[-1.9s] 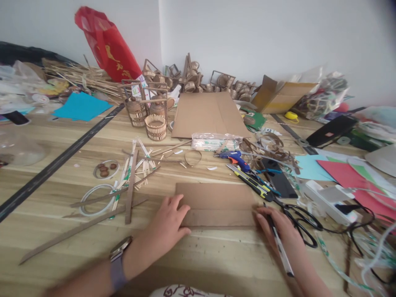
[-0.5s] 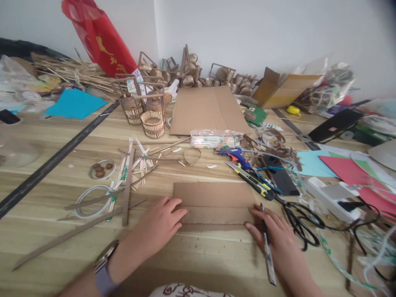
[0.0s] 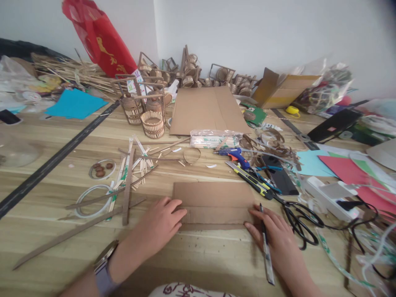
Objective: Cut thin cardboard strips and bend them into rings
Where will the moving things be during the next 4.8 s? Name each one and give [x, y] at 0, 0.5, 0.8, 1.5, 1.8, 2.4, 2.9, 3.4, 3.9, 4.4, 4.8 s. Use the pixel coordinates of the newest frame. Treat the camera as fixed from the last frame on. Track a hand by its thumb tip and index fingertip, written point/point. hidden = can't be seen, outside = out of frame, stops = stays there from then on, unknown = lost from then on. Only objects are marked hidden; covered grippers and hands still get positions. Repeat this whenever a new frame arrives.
black and clear pen: [266, 246] [265, 246] [265, 245] [265, 245] [265, 245] [265, 245] [265, 245] [265, 245] [250, 264] [211, 251] [208, 249]
left hand: [175, 220]/[184, 215] [175, 220]/[183, 217] [175, 220]/[183, 218] [172, 216]/[184, 215] [170, 221]/[184, 215] [171, 222]/[184, 215] [174, 218]/[177, 221] [178, 211]/[204, 218] [181, 214]/[204, 217] [186, 217]/[205, 218] [187, 218]/[205, 219]
right hand: [246, 223]/[249, 213] [246, 224]/[249, 213] [246, 224]/[248, 213] [246, 223]/[248, 214] [246, 223]/[248, 214] [246, 223]/[248, 213] [246, 223]/[248, 213] [248, 223]/[249, 212] [218, 238]/[206, 232] [186, 238]/[180, 237] [183, 235]/[177, 236]

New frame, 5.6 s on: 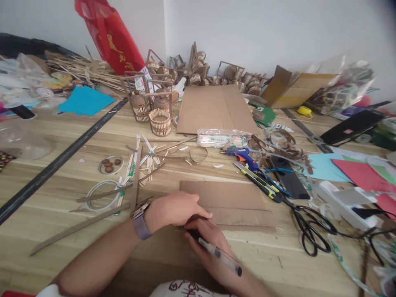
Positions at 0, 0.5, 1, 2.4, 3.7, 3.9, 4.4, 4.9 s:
black and clear pen: [213, 250] [217, 251] [234, 251] [275, 259] [213, 248] [218, 249] [260, 247] [264, 251]
left hand: [193, 216]/[211, 218] [191, 217]/[211, 218] [190, 213]/[211, 218] [186, 211]/[210, 217] [191, 217]/[211, 218] [190, 215]/[210, 218] [186, 211]/[210, 217] [186, 212]/[210, 217]
right hand: [189, 233]/[183, 234] [192, 233]/[188, 234] [206, 233]/[201, 233] [234, 235]/[230, 238] [189, 234]/[185, 235] [193, 233]/[189, 235] [225, 231]/[222, 233] [224, 233]/[222, 239]

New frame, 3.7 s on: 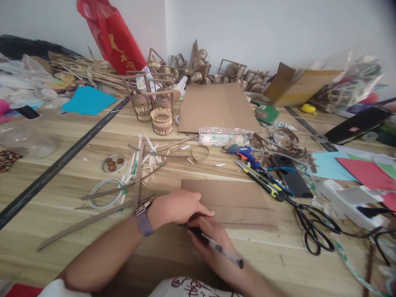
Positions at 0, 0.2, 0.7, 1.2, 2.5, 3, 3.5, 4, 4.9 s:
black and clear pen: [215, 246] [220, 246] [262, 245] [267, 249] [213, 237] [213, 237] [222, 239] [212, 238] [225, 235]
left hand: [193, 215]/[213, 216] [192, 213]/[212, 217] [188, 209]/[212, 215] [188, 210]/[211, 215] [189, 214]/[209, 214] [189, 213]/[209, 214] [190, 211]/[210, 213] [189, 210]/[210, 213] [173, 160]/[143, 141]
right hand: [191, 231]/[187, 233] [195, 230]/[191, 233] [227, 229]/[223, 231] [226, 231]/[223, 237] [191, 228]/[185, 229] [191, 228]/[186, 229] [195, 228]/[191, 228] [189, 228]/[184, 229] [197, 228]/[193, 227]

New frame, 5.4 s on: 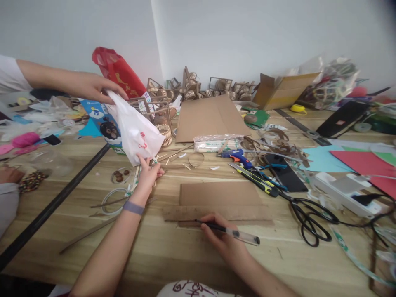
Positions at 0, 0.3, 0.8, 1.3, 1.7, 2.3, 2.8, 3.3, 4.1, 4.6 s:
black and clear pen: [230, 233] [235, 231] [238, 231] [223, 235] [229, 232] [250, 225] [248, 217] [243, 177] [216, 173] [216, 173]
wide cardboard strip: [218, 213] [218, 213] [220, 213] [220, 212] [219, 212] [217, 211] [212, 189] [212, 169] [213, 156] [213, 156]
left hand: [161, 163]/[136, 152] [179, 178]/[181, 169] [195, 213]/[203, 207] [195, 212]/[204, 210] [194, 213]/[204, 211] [195, 213]/[203, 211] [191, 190]/[195, 188] [186, 192]/[195, 186] [201, 232]/[199, 195] [200, 231]/[198, 198]
right hand: [203, 224]/[200, 225] [207, 223]/[204, 224] [210, 222]/[207, 224] [201, 228]/[195, 227] [206, 225]/[202, 226] [241, 214]/[238, 213] [243, 205]/[230, 201] [242, 171]/[236, 170] [233, 179]/[234, 168] [259, 183]/[263, 177]

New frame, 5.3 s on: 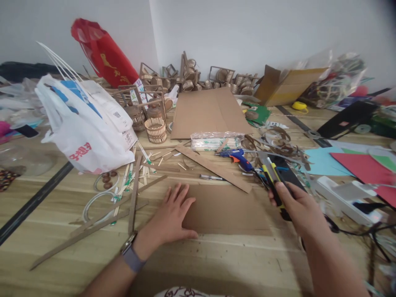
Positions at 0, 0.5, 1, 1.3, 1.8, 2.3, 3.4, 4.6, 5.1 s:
rectangular cardboard piece: [219, 209] [218, 209] [218, 208] [215, 207] [210, 207] [209, 206] [207, 203] stops
yellow and black utility knife: [274, 184] [247, 198] [258, 197] [259, 198] [254, 211] [236, 224] [227, 226] [222, 226] [220, 225]
left hand: [195, 238]/[193, 201] [195, 237]/[193, 201] [187, 233]/[187, 199] [182, 231]/[184, 197] [191, 207]/[190, 193] [191, 204]/[195, 197] [209, 207]/[206, 188] stops
right hand: [272, 180]/[270, 194] [243, 193]/[243, 203] [254, 193]/[251, 194] [254, 197]/[251, 194] [245, 201]/[243, 202] [232, 226]/[227, 222] [225, 229]/[225, 225] [227, 225]/[222, 224] [228, 224]/[222, 224]

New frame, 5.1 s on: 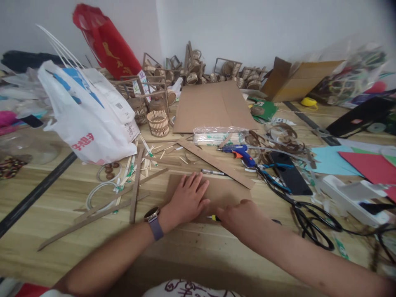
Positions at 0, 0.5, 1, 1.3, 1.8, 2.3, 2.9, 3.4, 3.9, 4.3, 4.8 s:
yellow and black utility knife: [220, 219] [214, 218] [214, 218] [214, 219] [214, 219] [214, 221] [215, 220] [218, 220] [224, 222] [233, 225] [261, 225]
right hand: [227, 218]/[222, 218] [219, 218]/[217, 218] [225, 218]/[218, 221] [227, 217]/[217, 219] [228, 219]/[219, 223] [229, 220]/[219, 224] [231, 218]/[221, 224] [231, 218]/[224, 223] [235, 219]/[229, 223] [241, 223]/[234, 222] [246, 209]/[241, 209]

